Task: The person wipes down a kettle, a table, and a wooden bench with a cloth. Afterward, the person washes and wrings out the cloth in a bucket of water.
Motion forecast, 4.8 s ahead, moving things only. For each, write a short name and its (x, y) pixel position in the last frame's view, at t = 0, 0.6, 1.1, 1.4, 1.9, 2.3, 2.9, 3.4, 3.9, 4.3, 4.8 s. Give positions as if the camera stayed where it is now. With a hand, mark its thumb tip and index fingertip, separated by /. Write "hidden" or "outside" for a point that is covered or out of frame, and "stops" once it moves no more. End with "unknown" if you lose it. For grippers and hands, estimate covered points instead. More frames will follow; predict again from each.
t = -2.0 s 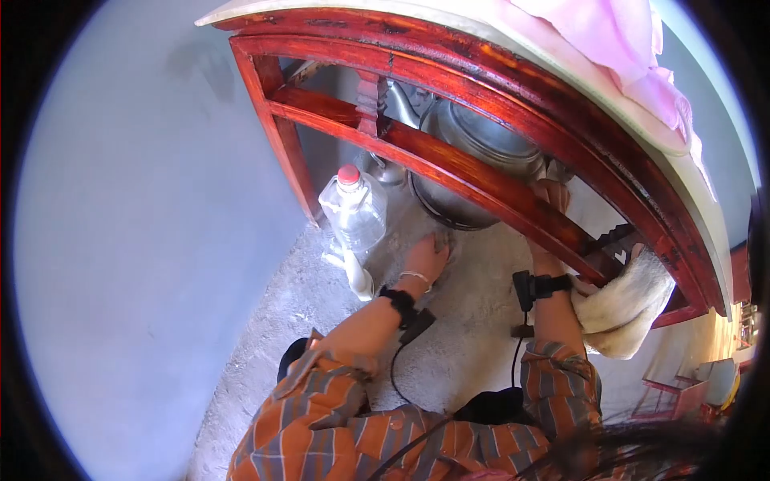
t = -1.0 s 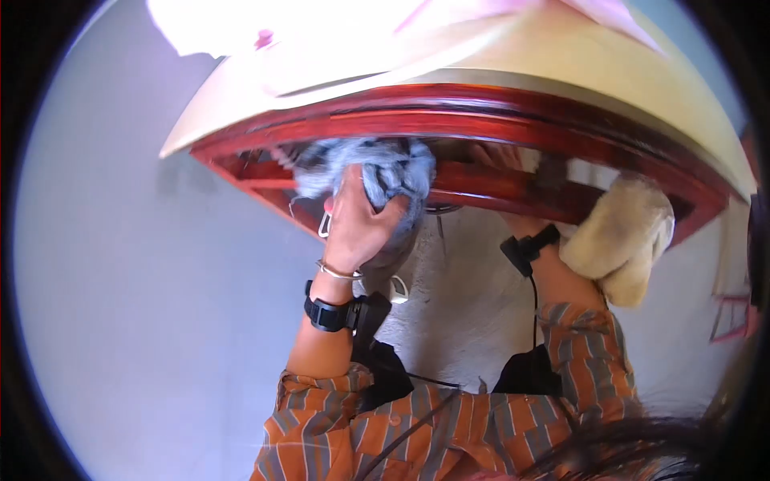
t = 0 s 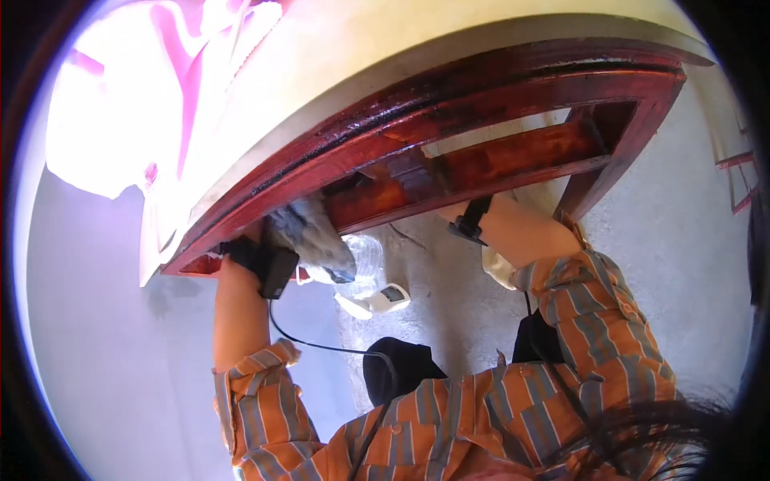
grey cleaning cloth: (313, 238) (313, 223) (289, 239) (349, 287) (337, 295) (361, 296) (388, 293) (365, 293) (349, 297) (281, 241) (306, 249)
beige towel with plastic wrapper: (498, 269) (498, 269) (498, 269) (498, 269) (513, 250) (523, 246) (514, 183) (508, 155) (441, 226) (440, 213) (474, 192)
left hand: (274, 194)/(271, 174) (264, 199)/(264, 178) (292, 280)/(295, 265) (344, 291)/(338, 272) (341, 307)/(322, 295) (359, 302)/(354, 287) (387, 301)/(385, 294) (372, 305)/(359, 291) (350, 297)/(335, 286) (285, 243)/(276, 245) (275, 253)/(271, 255)
right hand: (372, 152)/(357, 136) (377, 145)/(362, 132) (388, 134)/(369, 127) (376, 162)/(368, 146) (526, 239)/(518, 220) (564, 242)/(558, 223) (464, 129)/(502, 100) (461, 102)/(477, 82) (403, 218)/(407, 207) (406, 256)/(400, 255) (434, 258)/(429, 257)

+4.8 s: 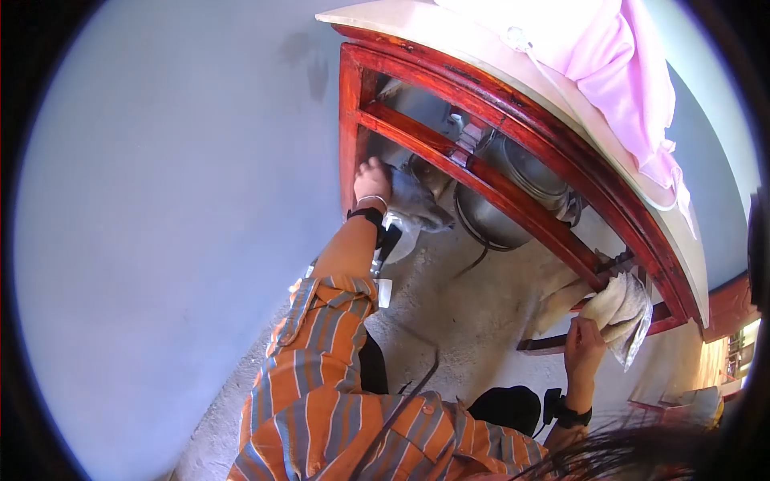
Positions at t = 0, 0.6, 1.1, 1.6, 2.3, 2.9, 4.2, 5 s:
grey cleaning cloth: (413, 200) (458, 235) (499, 303) (505, 328) (499, 325) (496, 266) (479, 282) (469, 281)
clear plastic jug with red cap: (401, 238) (401, 238) (401, 238) (410, 214) (415, 202) (438, 277) (448, 314) (444, 313)
left hand: (386, 168)/(376, 164) (474, 252)/(462, 230) (418, 208)/(411, 184) (419, 180)/(410, 165) (427, 180)/(413, 156) (450, 275)/(454, 248) (465, 319)/(464, 269) (470, 317)/(464, 267)
right hand: (578, 322)/(578, 319) (520, 320)/(518, 311) (514, 315)/(511, 301) (517, 336)/(519, 320) (512, 338)/(513, 320) (486, 296)/(506, 267) (479, 303)/(498, 289) (475, 281)/(484, 265)

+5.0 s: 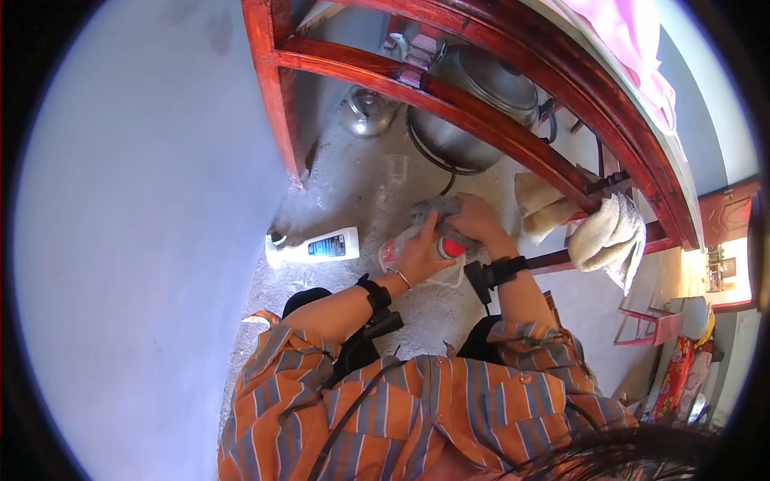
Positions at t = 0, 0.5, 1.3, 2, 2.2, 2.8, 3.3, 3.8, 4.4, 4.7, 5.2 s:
grey cleaning cloth: (443, 216) (457, 241) (497, 280) (476, 271) (478, 271) (492, 281) (504, 288) (496, 283) (372, 146) outside (260, 92)
clear plastic jug with red cap: (421, 255) (414, 244) (364, 137) (341, 134) stops
white detergent bottle with blue label: (318, 248) (318, 248) (318, 248) (321, 247) (324, 247) (394, 160) (387, 158) (385, 132) (382, 145) stops
left hand: (452, 257)/(435, 203) (446, 255)/(435, 201) (378, 113)/(356, 96) (281, 257)/(285, 240) (288, 251)/(292, 239) (393, 147)/(397, 138) (380, 136)/(394, 123) (397, 156)/(403, 142) (353, 144)/(387, 134) outside (295, 95)/(255, 92)
right hand: (449, 216)/(456, 195) (450, 262)/(463, 242) (503, 283)/(514, 266) (493, 280)/(502, 262) (493, 282)/(503, 263) (503, 295)/(515, 273) (517, 298)/(527, 280) (511, 292)/(520, 273) (422, 233)/(431, 165) (484, 208)/(491, 172) (524, 231)/(528, 215)

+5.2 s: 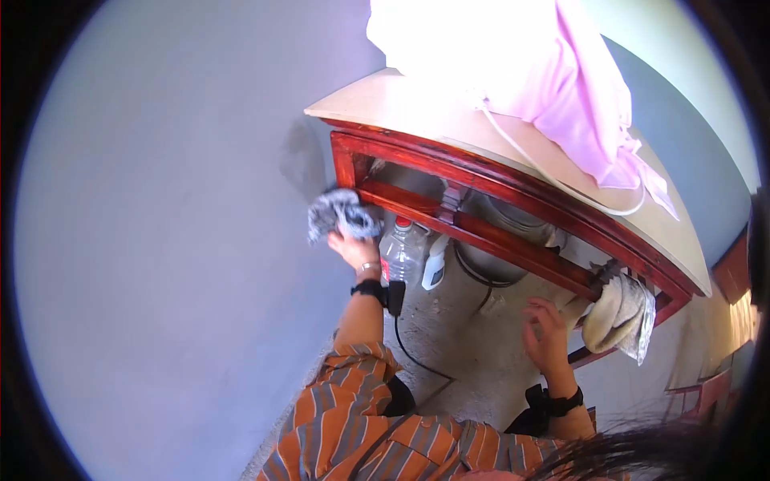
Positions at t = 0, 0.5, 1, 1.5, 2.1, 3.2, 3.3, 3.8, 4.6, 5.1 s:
grey cleaning cloth: (343, 216) (461, 195) (464, 219) (475, 262) (481, 323) (574, 469) (597, 459) (677, 246) (646, 284) (653, 312)
left hand: (368, 222)/(339, 216) (464, 223)/(450, 202) (471, 241)/(471, 223) (473, 266)/(468, 260) (479, 315)/(482, 301) (621, 424)/(626, 409) (632, 404)/(632, 390) (610, 372)/(605, 365) (572, 400)/(563, 402) (616, 398)/(610, 398)
right hand: (529, 322)/(529, 309) (553, 331)/(554, 324) (571, 336)/(573, 331) (582, 360)/(584, 356) (589, 365)/(588, 360) (579, 467)/(577, 461) (603, 454)/(600, 450) (676, 263)/(678, 255) (647, 268)/(642, 260) (655, 317)/(650, 314)

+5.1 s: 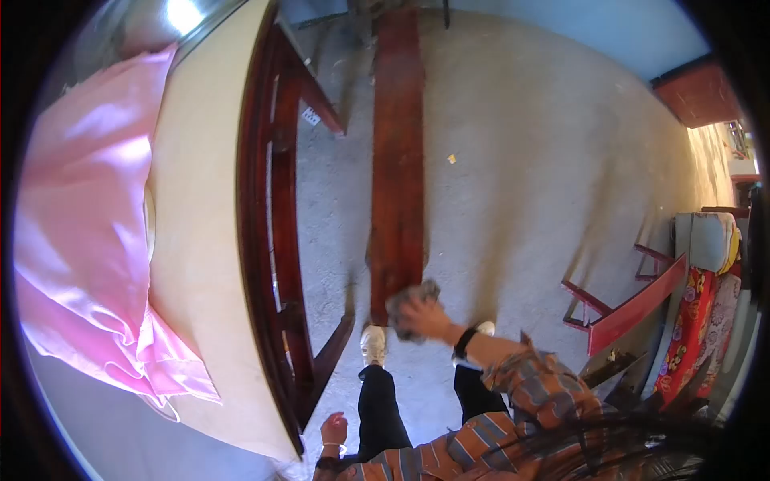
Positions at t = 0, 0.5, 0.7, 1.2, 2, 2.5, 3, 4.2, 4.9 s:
grey cleaning cloth: (413, 308) (616, 300) (617, 333) (653, 302) (660, 291) (689, 267) (617, 340) (575, 319) (650, 259)
bright red wooden bench: (638, 308) (638, 308) (638, 308) (638, 308) (638, 308) (638, 308) (638, 308) (623, 295) (627, 290)
left hand: (342, 415)/(341, 411) (390, 370)/(388, 362) (418, 327)/(415, 321) (523, 218)/(519, 217) (597, 172)/(594, 173) (640, 184)/(636, 184) (656, 182)/(652, 183) (643, 312)/(642, 314) (643, 305)/(648, 299)
right hand: (412, 318)/(404, 314) (605, 331)/(608, 319) (602, 346)/(610, 335) (642, 299)/(652, 295) (653, 290)/(661, 282) (688, 267)/(692, 270) (618, 335)/(615, 344) (574, 324)/(572, 324) (647, 265)/(646, 259)

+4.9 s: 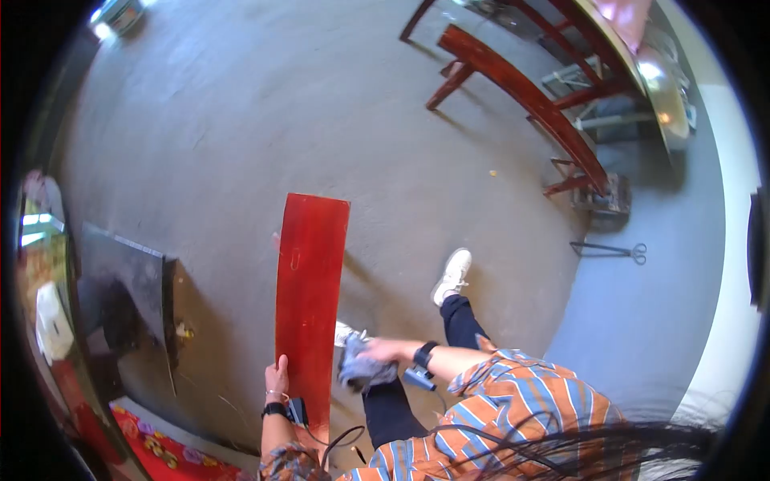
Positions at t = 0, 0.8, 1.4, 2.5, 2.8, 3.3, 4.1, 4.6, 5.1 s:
grey cleaning cloth: (365, 364) (556, 293) (544, 313) (258, 22) outside outside hidden hidden hidden
bright red wooden bench: (306, 331) (495, 220) (507, 154) hidden hidden hidden hidden hidden hidden
left hand: (286, 351)/(285, 368) (550, 192)/(524, 192) (553, 147)/(546, 132) (192, 240)/(201, 243) (144, 169)/(153, 170) (124, 143)/(132, 141) (59, 141)/(62, 136) unknown
right hand: (359, 355)/(362, 358) (562, 291)/(556, 293) (553, 309)/(547, 313) outside outside outside unknown

